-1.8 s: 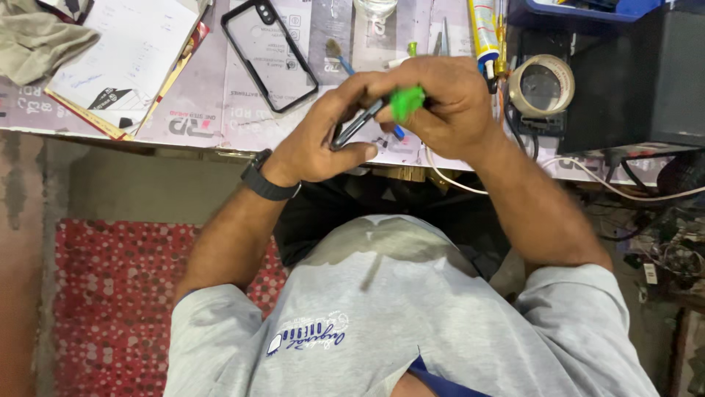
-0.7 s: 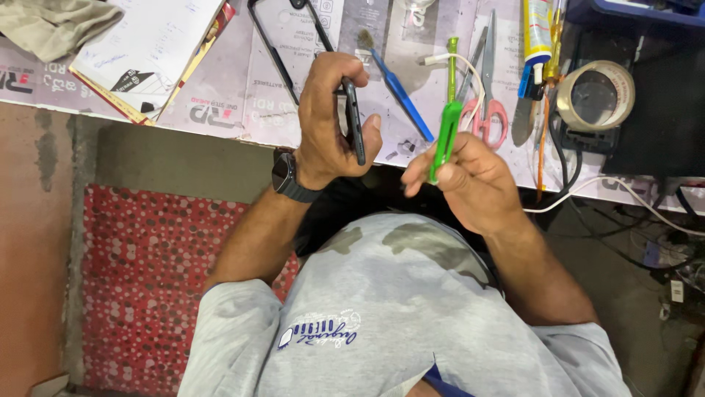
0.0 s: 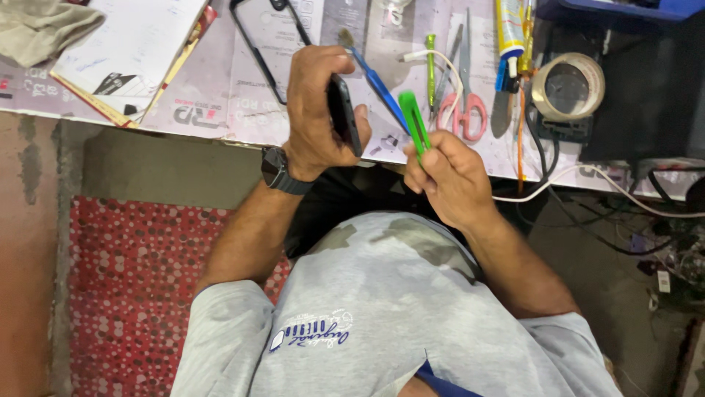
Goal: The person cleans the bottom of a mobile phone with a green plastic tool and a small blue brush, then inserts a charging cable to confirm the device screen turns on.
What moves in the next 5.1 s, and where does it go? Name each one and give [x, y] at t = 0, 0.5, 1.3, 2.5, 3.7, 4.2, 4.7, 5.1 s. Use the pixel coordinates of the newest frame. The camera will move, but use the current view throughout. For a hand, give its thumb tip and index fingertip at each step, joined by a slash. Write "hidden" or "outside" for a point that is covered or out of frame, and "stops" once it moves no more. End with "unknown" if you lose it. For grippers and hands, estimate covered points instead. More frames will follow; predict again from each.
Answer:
black smartphone: [344, 114] [339, 112] [336, 115] [365, 118] [354, 102] [310, 59] [318, 55] [318, 55]
green utility knife: [416, 128] [404, 102] [400, 105] [398, 86] [415, 76] [428, 70] [394, 83] [395, 93]
left hand: [365, 104]/[343, 58] [365, 105]/[345, 57] [361, 107]/[342, 63] [376, 145]/[400, 86] [383, 135]/[403, 61] [347, 126]/[359, 29] [398, 47]/[413, 66] [395, 69]/[406, 85]
right hand: [429, 150]/[410, 152] [422, 152]/[402, 130] [418, 149]/[394, 129] [418, 132]/[397, 118] [448, 118]/[430, 101] [457, 111]/[437, 96] [417, 128]/[395, 112] [419, 136]/[398, 129]

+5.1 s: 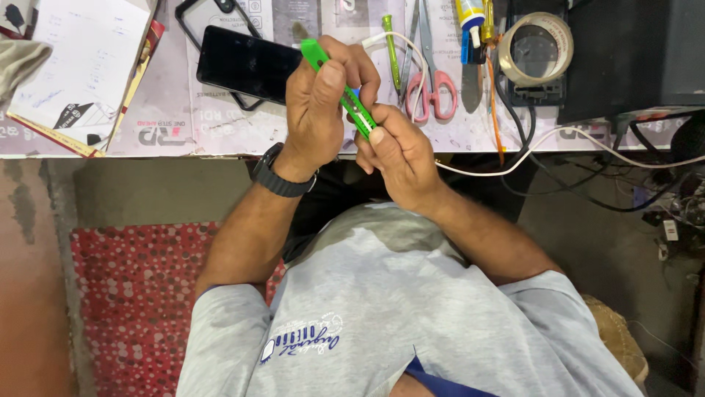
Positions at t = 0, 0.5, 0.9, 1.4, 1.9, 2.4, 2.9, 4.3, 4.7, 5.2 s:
green utility knife: [342, 90] [352, 104] [348, 106] [342, 79] [342, 76] [341, 75] [336, 74] [328, 86] [328, 88] [340, 88]
left hand: [330, 68]/[351, 81] [353, 92]/[362, 105] [347, 92]/[358, 103] [328, 51]/[317, 22] [360, 125]/[343, 53] [361, 121]/[344, 58] [351, 114]/[325, 67] [331, 87]/[332, 74] [325, 83]/[328, 72] [345, 95]/[344, 84]
right hand: [377, 130]/[356, 125] [384, 136]/[365, 131] [377, 138]/[361, 131] [379, 134]/[359, 105] [367, 129]/[357, 93] [364, 133]/[357, 88] [370, 131]/[352, 103] [361, 125]/[341, 126] [362, 135]/[339, 126] [373, 121]/[363, 135]

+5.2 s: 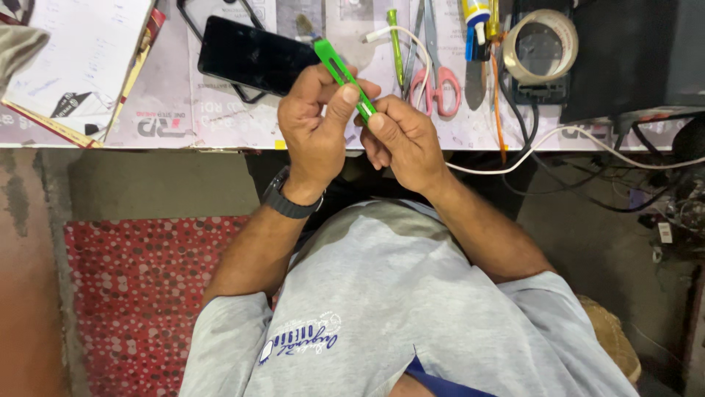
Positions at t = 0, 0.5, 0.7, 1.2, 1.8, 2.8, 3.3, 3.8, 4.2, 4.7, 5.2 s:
black smartphone: [259, 58] [259, 58] [259, 58] [269, 56] [221, 49] [332, 116] [323, 117] [329, 117] [344, 120] stops
green utility knife: [347, 82] [362, 92] [401, 84] [406, 95] [467, 101] [433, 190] [412, 199] [410, 194] [420, 202] [429, 197] [426, 184]
left hand: [352, 88]/[351, 77] [367, 88]/[369, 79] [321, 83]/[308, 30] [274, 83]/[307, 28] [223, 55]/outside [362, 109]/[331, 55] [361, 104]/[318, 58] [366, 99]/[320, 60] [381, 101]/[333, 70] [391, 103]/[328, 72] [392, 99]/[325, 67]
right hand: [379, 116]/[368, 130] [378, 115]/[358, 98] [418, 98]/[404, 88] [424, 114]/[412, 76] [481, 108]/[452, 83] [422, 207]/[415, 153] [402, 211]/[390, 165] [398, 202]/[388, 156] [381, 169]/[385, 150] [389, 168]/[396, 141] [382, 152]/[385, 140]

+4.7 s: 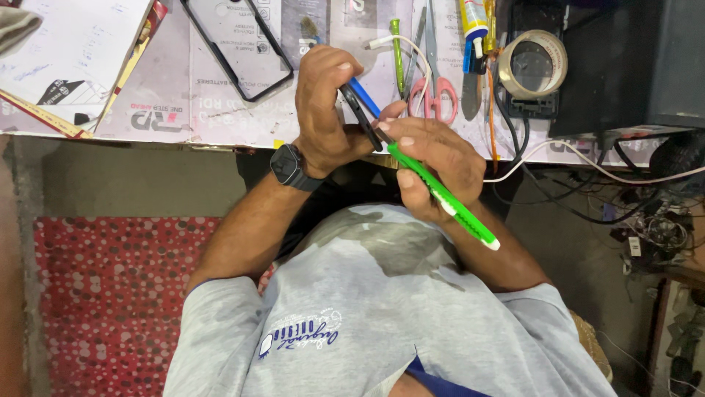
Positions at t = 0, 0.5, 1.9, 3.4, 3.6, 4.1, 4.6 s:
green utility knife: [441, 194] [438, 181] [437, 188] [435, 182] [433, 182] [436, 186] [440, 189]
left hand: [403, 103]/[350, 67] [404, 99]/[348, 62] [404, 98]/[348, 61] [398, 90]/[351, 55] [398, 90]/[350, 56] [389, 87]/[350, 59] [386, 88]/[353, 63]
right hand: [403, 164]/[411, 138] [396, 149]/[401, 137] [394, 155]/[404, 142] [393, 134]/[405, 130] stops

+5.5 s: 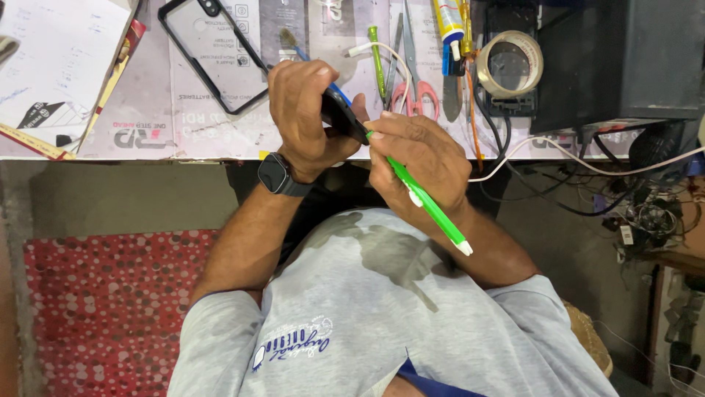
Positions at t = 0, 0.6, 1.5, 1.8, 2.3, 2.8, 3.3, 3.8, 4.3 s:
green utility knife: [416, 191] [419, 186] [487, 136] [488, 136] [476, 121] [467, 133] [435, 171] [460, 144] [425, 192]
left hand: [359, 94]/[326, 73] [359, 95]/[327, 72] [361, 91]/[326, 62] [359, 91]/[323, 63] [358, 92]/[324, 64] [357, 92]/[320, 65] [357, 93]/[320, 68] [354, 92]/[319, 66] [358, 94]/[308, 71]
right hand: [372, 142]/[381, 137] [376, 141]/[383, 136] [462, 128]/[455, 117] [463, 132]/[457, 117] [468, 119]/[450, 112] [449, 153]/[426, 138] [409, 168]/[418, 142] [452, 150]/[448, 121] [402, 177]/[414, 161]

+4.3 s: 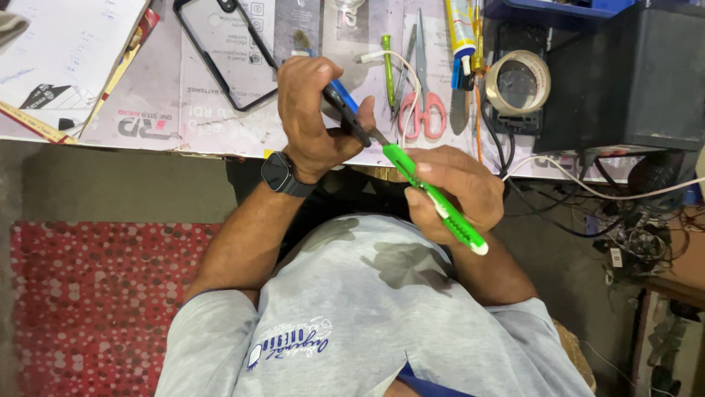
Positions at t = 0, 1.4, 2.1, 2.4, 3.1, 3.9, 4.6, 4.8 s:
black smartphone: [345, 114] [349, 110] [356, 115] [353, 114] [358, 113] [348, 112] [358, 119] [355, 118]
green utility knife: [432, 196] [413, 189] [419, 197] [417, 193] [439, 187] [411, 188] [423, 201] [421, 199]
left hand: [370, 96]/[327, 71] [374, 94]/[334, 64] [374, 98]/[346, 69] [371, 99]/[340, 68] [367, 103]/[355, 74] [365, 95]/[335, 65] [370, 103]/[350, 77] [367, 99]/[343, 72]
right hand: [410, 181]/[424, 165] [388, 168]/[396, 157] [397, 180]/[400, 161] [397, 166]/[404, 157] [414, 174]/[419, 158] [392, 163]/[398, 159] [401, 187]/[402, 165] [397, 179]/[402, 160]

